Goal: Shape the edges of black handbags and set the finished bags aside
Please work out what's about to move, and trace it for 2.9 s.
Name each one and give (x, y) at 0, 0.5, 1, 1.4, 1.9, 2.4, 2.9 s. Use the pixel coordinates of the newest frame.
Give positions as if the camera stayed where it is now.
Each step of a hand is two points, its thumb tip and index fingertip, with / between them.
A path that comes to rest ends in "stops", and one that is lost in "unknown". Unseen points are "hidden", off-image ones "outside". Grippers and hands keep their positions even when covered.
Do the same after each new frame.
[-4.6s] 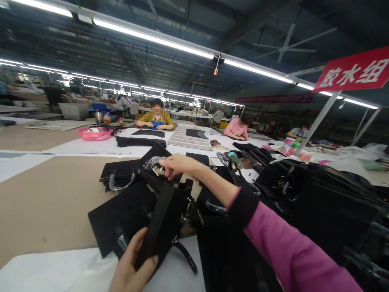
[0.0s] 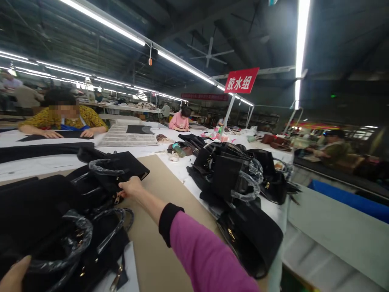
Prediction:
black handbag: (96, 220) (56, 236) stops
black handbag: (120, 170) (130, 176) stops
open black handbag: (250, 235) (250, 235) (250, 235) (250, 235) (248, 215) (246, 213) (256, 216)
right hand: (114, 184)/(117, 184) (192, 245)/(186, 221) unknown

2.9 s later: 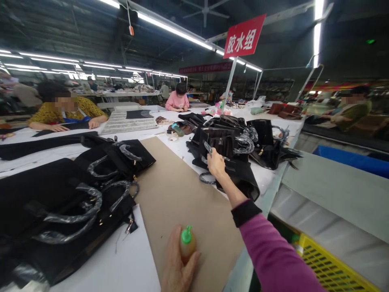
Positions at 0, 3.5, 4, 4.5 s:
open black handbag: (241, 178) (229, 174) (129, 161) (122, 158)
black handbag: (216, 144) (135, 184) hidden hidden
left hand: (190, 249)/(179, 229) (136, 209)/(148, 198) unknown
right hand: (203, 156)/(208, 151) (219, 144)/(220, 145) (87, 191)/(79, 188) (226, 143)/(229, 140)

